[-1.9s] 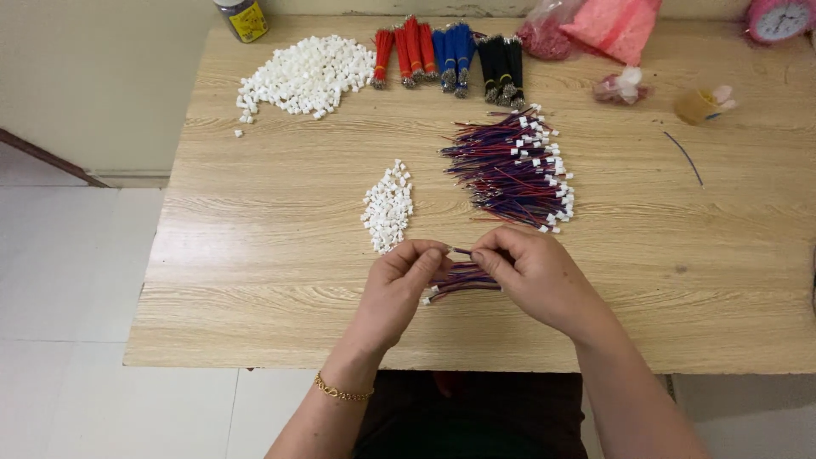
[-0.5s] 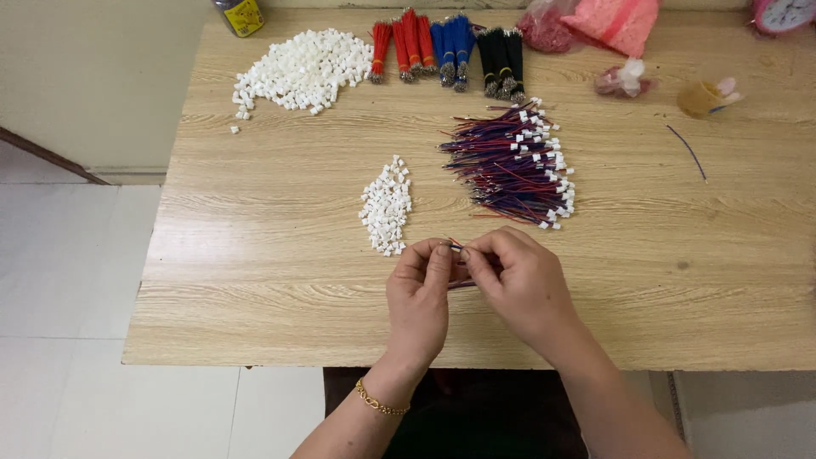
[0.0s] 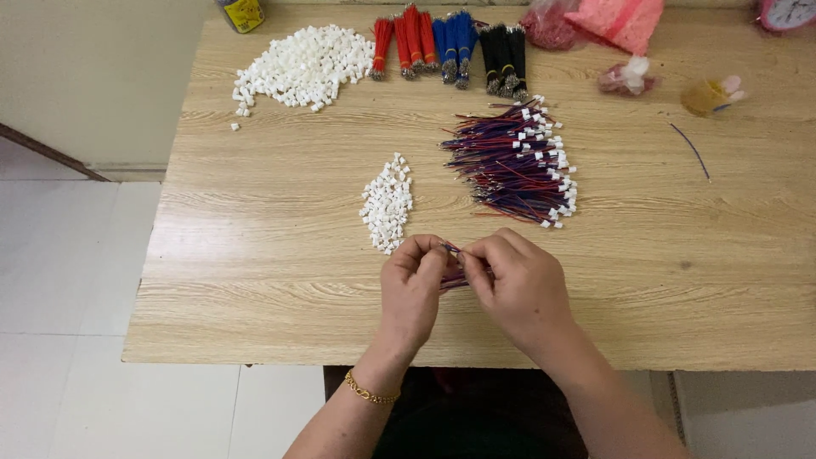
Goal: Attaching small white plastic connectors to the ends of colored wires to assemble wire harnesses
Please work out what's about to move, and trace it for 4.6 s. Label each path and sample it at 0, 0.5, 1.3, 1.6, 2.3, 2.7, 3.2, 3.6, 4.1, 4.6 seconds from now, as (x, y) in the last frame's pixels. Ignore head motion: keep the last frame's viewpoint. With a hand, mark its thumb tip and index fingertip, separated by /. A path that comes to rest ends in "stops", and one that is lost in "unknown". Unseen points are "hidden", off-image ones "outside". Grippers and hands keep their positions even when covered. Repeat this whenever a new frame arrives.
left hand: (447, 248)/(450, 250) (437, 246)/(444, 237) (440, 244)/(447, 249) (441, 256)/(449, 258) (402, 261)/(398, 249) (404, 248)/(398, 243) (436, 255)/(448, 251) (437, 255)/(453, 253) (439, 260)/(445, 251) (441, 260)/(454, 258)
right hand: (464, 256)/(472, 260) (469, 252)/(472, 257) (471, 251)/(465, 252) (465, 260)/(453, 252) (462, 261)/(457, 262) (468, 260)/(464, 261) (471, 273)/(472, 274) stops

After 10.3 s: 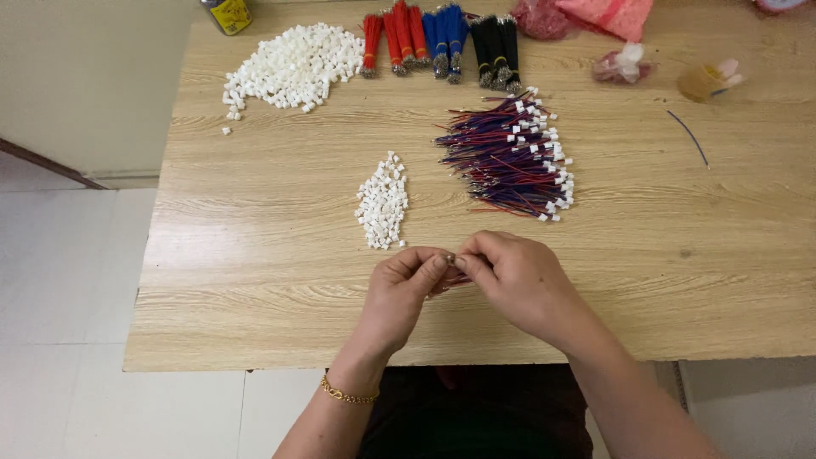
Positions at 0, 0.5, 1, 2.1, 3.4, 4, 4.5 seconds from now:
left hand: (446, 258)/(453, 256) (445, 253)/(452, 255) (451, 256)/(458, 254) (447, 253)/(454, 255) (433, 247)/(440, 256) (435, 251)/(444, 260) (441, 251)/(447, 260)
right hand: (464, 261)/(467, 266) (457, 260)/(460, 264) (460, 258)/(462, 263) (460, 260)/(463, 259) (448, 261)/(450, 261) (460, 258)/(466, 265) (456, 260)/(464, 265)

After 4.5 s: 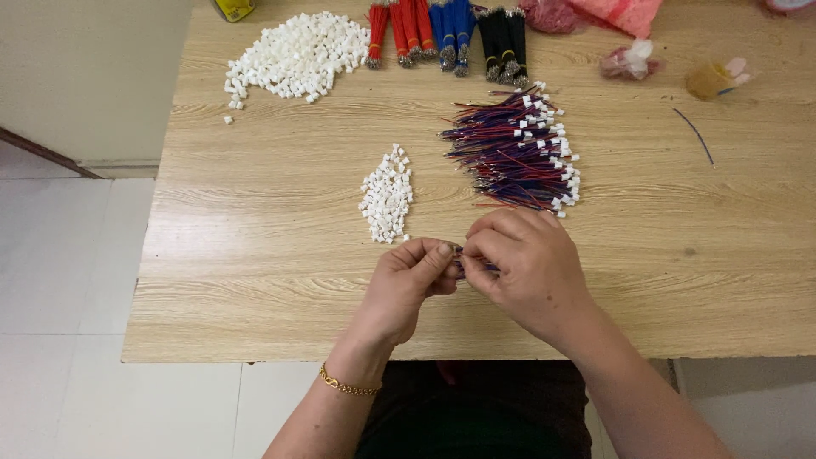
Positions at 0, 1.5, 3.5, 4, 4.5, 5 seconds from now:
red, blue and black wire harness: (479, 259) (467, 233) stops
small white plastic connector: (454, 249) (426, 237) stops
left hand: (449, 245)/(454, 254) (445, 276)/(446, 255) unknown
right hand: (466, 254)/(473, 259) outside unknown

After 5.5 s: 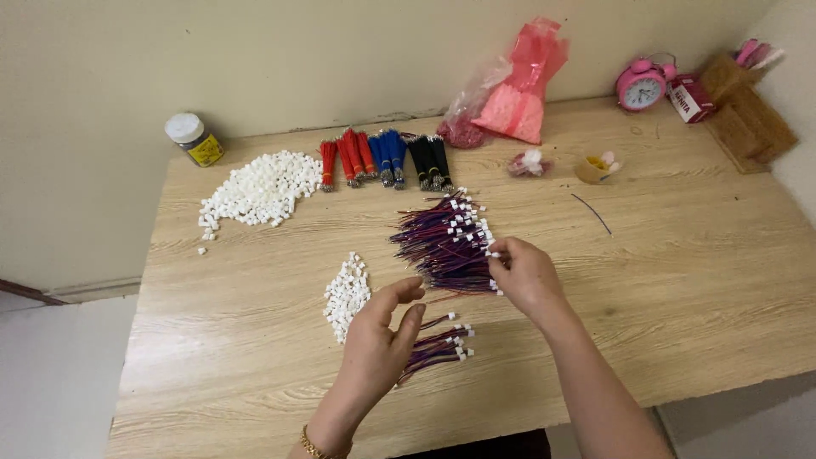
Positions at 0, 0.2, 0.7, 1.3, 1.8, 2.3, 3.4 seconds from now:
red, blue and black wire harness: (465, 255) (476, 240) (493, 228) (439, 268) (440, 285) (448, 272) (429, 293)
left hand: (419, 309)/(420, 280) (455, 306)/(462, 294) (461, 278)/(459, 274) (452, 273)/(457, 254) (429, 291)/(434, 287) (406, 290)/(411, 289) (404, 298)/(408, 297)
right hand: (491, 260)/(486, 250) (499, 245)/(498, 234) (516, 238)/(518, 224) (465, 271)/(462, 252) (472, 280)/(471, 262) (490, 264)/(492, 233) (416, 299)/(410, 295)

